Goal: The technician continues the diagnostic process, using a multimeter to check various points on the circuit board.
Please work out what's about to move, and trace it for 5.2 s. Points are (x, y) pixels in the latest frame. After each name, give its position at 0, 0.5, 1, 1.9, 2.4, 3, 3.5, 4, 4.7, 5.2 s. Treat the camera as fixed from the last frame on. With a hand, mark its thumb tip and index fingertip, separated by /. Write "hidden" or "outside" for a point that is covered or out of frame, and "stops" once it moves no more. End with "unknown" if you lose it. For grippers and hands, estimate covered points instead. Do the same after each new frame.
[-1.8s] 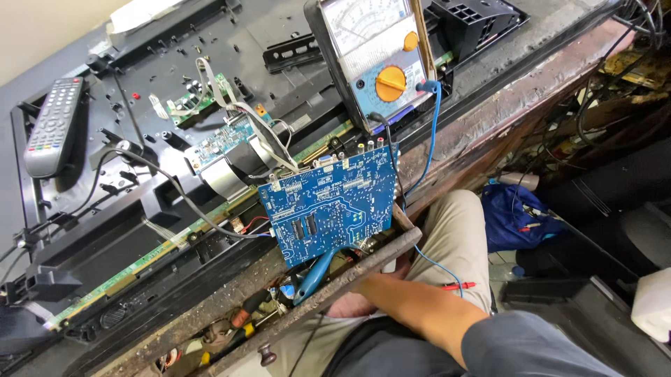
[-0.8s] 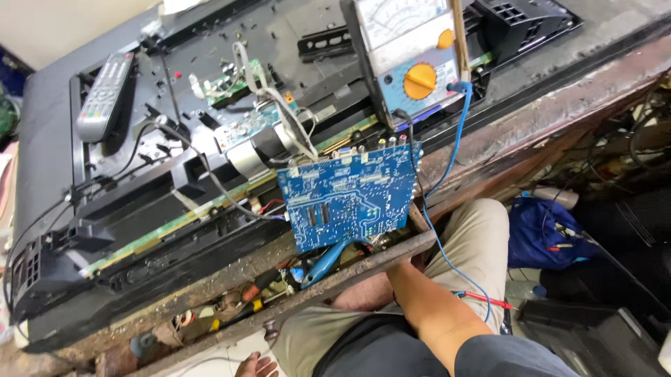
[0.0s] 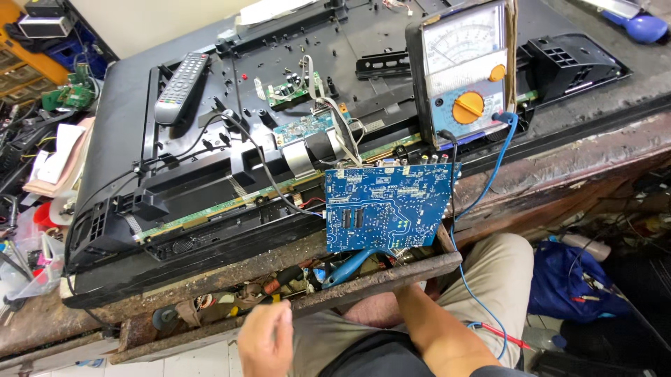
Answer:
red multimeter probe with blue lead: (504, 336) (504, 336) hidden hidden hidden hidden (330, 338) (390, 366) (344, 292) (361, 288)
gray multimeter probe with black lead: hidden hidden hidden (481, 336) hidden hidden (332, 322) (399, 353) (461, 291) (447, 285)
left hand: (287, 315)/(291, 308) (290, 296)/(292, 293) (295, 290)/(294, 289) (455, 319)/(460, 300) (502, 334)/(483, 267) (392, 336)/(376, 340) (332, 321)/(331, 307) (409, 356)/(408, 309) (356, 293)/(350, 281) (377, 283)/(372, 279)
right hand: (393, 253)/(402, 253) (378, 207)/(397, 194) (479, 297)/(488, 281) (477, 211)/(486, 195) (498, 303)/(499, 306) outside (666, 206)/(647, 240) (430, 332)/(424, 311) (430, 281)/(428, 272) (423, 281)/(418, 265)

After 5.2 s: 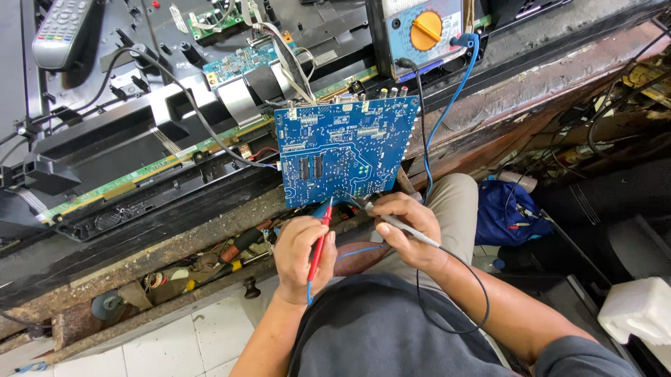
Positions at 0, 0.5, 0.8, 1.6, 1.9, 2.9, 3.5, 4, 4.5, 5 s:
red multimeter probe with blue lead: (319, 243) (365, 251) (422, 240) (392, 220) stops
gray multimeter probe with black lead: (404, 227) (350, 272) (306, 263) (322, 246) stops
left hand: (335, 234)/(329, 231) (346, 247)/(340, 238) (317, 253)/(317, 232) (334, 223)/(330, 222) (332, 222)/(329, 222) stops
right hand: (380, 227)/(374, 212) (365, 254)/(351, 246) (410, 243)/(384, 211) (386, 226)/(368, 206) stops

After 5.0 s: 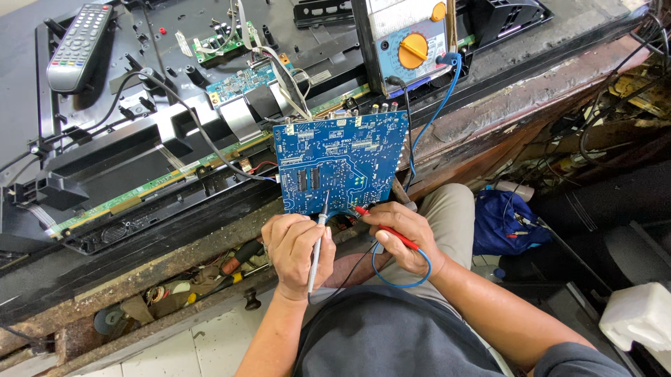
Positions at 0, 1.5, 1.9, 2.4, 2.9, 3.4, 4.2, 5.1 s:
red multimeter probe with blue lead: (387, 228) (380, 199) stops
right hand: (380, 233)/(362, 219) (380, 205)/(370, 186) stops

